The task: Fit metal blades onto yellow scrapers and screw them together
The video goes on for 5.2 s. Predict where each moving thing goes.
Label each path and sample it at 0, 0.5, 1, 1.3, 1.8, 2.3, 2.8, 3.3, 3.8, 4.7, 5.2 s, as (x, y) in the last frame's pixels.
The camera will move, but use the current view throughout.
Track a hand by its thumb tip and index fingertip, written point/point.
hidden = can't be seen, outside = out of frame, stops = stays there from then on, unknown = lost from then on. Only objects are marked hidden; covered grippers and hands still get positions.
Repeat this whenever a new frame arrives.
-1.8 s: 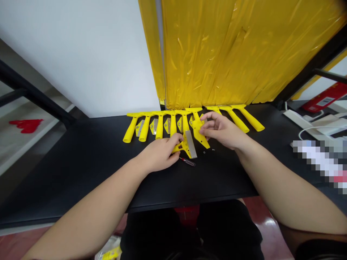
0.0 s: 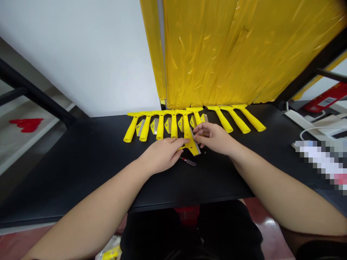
yellow scraper handle: (182, 147) (184, 146) (183, 144) (183, 144) (183, 145) (187, 147) (187, 149) (183, 145) (176, 137) (181, 141) (182, 140)
metal scraper blade: (196, 142) (197, 142) (196, 141) (195, 142) (195, 143) (198, 150) (200, 150) (196, 143) (187, 134) (191, 133) (194, 134)
yellow clamp plate: (192, 144) (192, 144) (191, 142) (191, 143) (191, 144) (194, 150) (195, 150) (191, 144) (183, 135) (187, 138) (189, 137)
left hand: (182, 150)/(188, 142) (181, 149)/(193, 142) (181, 149)/(191, 145) (181, 149)/(191, 146) (181, 150)/(191, 147) (183, 153)/(192, 151) (184, 155)/(194, 152) (180, 150)/(190, 146) (174, 143)/(183, 137) (179, 145)/(188, 141) (179, 146)/(191, 140)
right hand: (193, 139)/(195, 134) (191, 141)/(197, 132) (205, 148)/(204, 147) (207, 152)/(205, 156) (207, 146)/(205, 146) (196, 141)/(198, 141) (196, 139)/(197, 130) (198, 135)/(200, 131) (196, 153)/(192, 154) (186, 146)/(191, 142) (188, 146)/(195, 132)

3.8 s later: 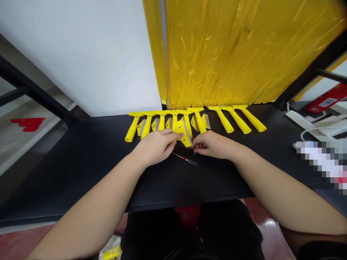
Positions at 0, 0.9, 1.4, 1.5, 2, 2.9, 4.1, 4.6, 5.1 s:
yellow scraper handle: (177, 136) (182, 140) (183, 140) (183, 140) (181, 139) (181, 140) (162, 146) (165, 147) (168, 152)
metal scraper blade: (188, 134) (192, 133) (194, 134) (194, 134) (193, 136) (196, 136) (181, 116) (184, 119) (188, 121)
yellow clamp plate: (183, 134) (188, 138) (190, 137) (190, 137) (189, 138) (192, 138) (179, 121) (182, 124) (185, 127)
small screw: (215, 150) (215, 150) (215, 150) (215, 150) (215, 150) hidden (205, 139) (191, 131) (192, 135)
left hand: (175, 142)/(183, 137) (179, 145)/(188, 141) (180, 145)/(191, 140) (181, 146)/(192, 140) (179, 145)/(190, 143) (180, 147)/(193, 146) (176, 132)/(170, 122) (180, 136)/(174, 125) (183, 140)/(178, 129)
right hand: (196, 152)/(193, 154) (187, 146)/(192, 142) (189, 145)/(195, 132) (189, 146)/(195, 133) (204, 129)/(210, 123) (191, 144)/(194, 136) (203, 144)/(205, 143) (191, 133)/(193, 134) (191, 137)/(194, 135)

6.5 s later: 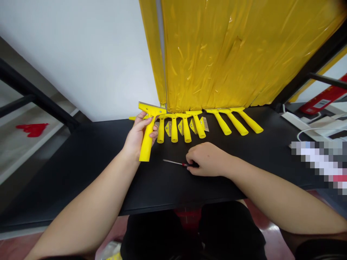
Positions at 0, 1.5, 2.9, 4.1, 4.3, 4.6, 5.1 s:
yellow scraper handle: (148, 135) (166, 144) (166, 143) (166, 145) (165, 146) (166, 145) (160, 143)
metal scraper blade: (152, 105) hidden hidden hidden (175, 119) (177, 119) (167, 113)
yellow clamp plate: (152, 110) (174, 125) (175, 124) (174, 125) (174, 123) (176, 123) (166, 118)
small red-handled screwdriver: (182, 165) (197, 126) (195, 127) (193, 130) (190, 132) (195, 129) (197, 145)
left hand: (155, 121)/(147, 113) (176, 137)/(168, 128) (178, 138)/(170, 129) (176, 137)/(168, 129) (176, 136)/(168, 128) (176, 138)/(168, 131) (170, 130)/(161, 122)
right hand: (190, 167)/(195, 167) (198, 129)/(202, 128) (197, 130)/(200, 132) (196, 131)/(204, 139) (194, 134)/(205, 141) (197, 127)/(208, 137) (198, 152)/(195, 152)

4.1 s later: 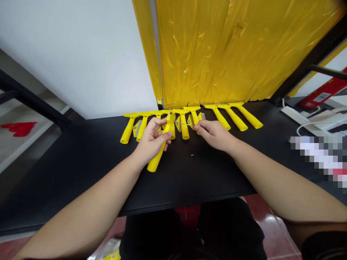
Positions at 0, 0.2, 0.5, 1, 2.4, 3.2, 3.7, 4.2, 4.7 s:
yellow scraper handle: (162, 142) (161, 144) (162, 143) (156, 140) (168, 162) (161, 148) stops
metal scraper blade: hidden (171, 114) (173, 114) (163, 108) hidden (178, 122) (176, 121) hidden hidden
yellow clamp plate: (171, 121) (170, 119) (172, 119) (162, 113) (189, 149) (175, 127) (173, 125) stops
small red-handled screwdriver: (190, 126) (187, 128) (193, 125) (195, 141) (198, 134) (203, 124) (193, 129) stops
left hand: (173, 134)/(165, 125) (173, 133)/(164, 125) (173, 135)/(164, 128) (167, 127)/(156, 119) (186, 152)/(185, 144) (174, 134)/(168, 127) stops
right hand: (193, 128)/(202, 135) (192, 131)/(203, 138) (194, 123)/(207, 134) (196, 150)/(193, 149) (186, 144)/(194, 139) (201, 129)/(201, 125) (197, 133)/(198, 133) (197, 130)/(198, 131) (195, 131)/(199, 128)

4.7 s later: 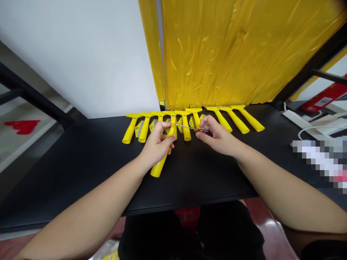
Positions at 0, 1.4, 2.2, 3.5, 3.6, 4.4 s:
yellow scraper handle: (165, 149) (165, 144) (165, 144) (165, 142) (165, 141) (168, 143)
metal scraper blade: hidden hidden hidden (176, 121) (176, 120) (183, 121)
left hand: (177, 136)/(171, 129) (174, 136)/(172, 126) (174, 136)/(172, 125) (173, 135)/(173, 120) (173, 136)/(174, 121) (177, 141)/(181, 124)
right hand: (197, 133)/(201, 130) (197, 127)/(200, 134) (197, 128)/(197, 132) (195, 129)/(203, 140) (194, 130)/(202, 140) (194, 134)/(197, 143)

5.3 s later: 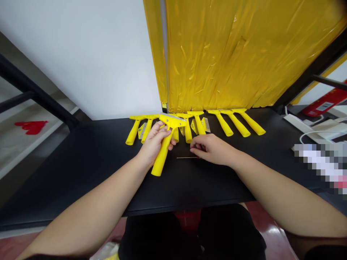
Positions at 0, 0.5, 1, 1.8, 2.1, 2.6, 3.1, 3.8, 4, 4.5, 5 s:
yellow scraper handle: (165, 147) (172, 153) (177, 153) (182, 157) (182, 155) (165, 147) (182, 145) (210, 124) stops
metal scraper blade: (173, 116) (187, 127) (192, 137) (202, 155) (201, 153) (161, 118) hidden hidden hidden hidden hidden
yellow clamp plate: (173, 121) (185, 132) (193, 148) (197, 156) (195, 154) (161, 123) (168, 123) (202, 114) (203, 113) stops
left hand: (172, 132)/(169, 125) (181, 133)/(180, 133) (189, 157)/(186, 151) (188, 161)/(193, 163) (189, 159)/(193, 155) (165, 123)/(157, 126) (179, 133)/(165, 129) (185, 146)/(180, 141) (184, 146)/(181, 143) (185, 148)/(183, 147) (185, 149)/(184, 149)
right hand: (191, 152)/(192, 153) (192, 140)/(192, 134) (197, 149)/(200, 143) (199, 148)/(198, 145) (198, 146)/(198, 141) (184, 162)/(186, 151) (184, 155)/(184, 145) (209, 126)/(210, 122) (210, 124)/(210, 121) (209, 125)/(209, 122) (221, 120)/(221, 120)

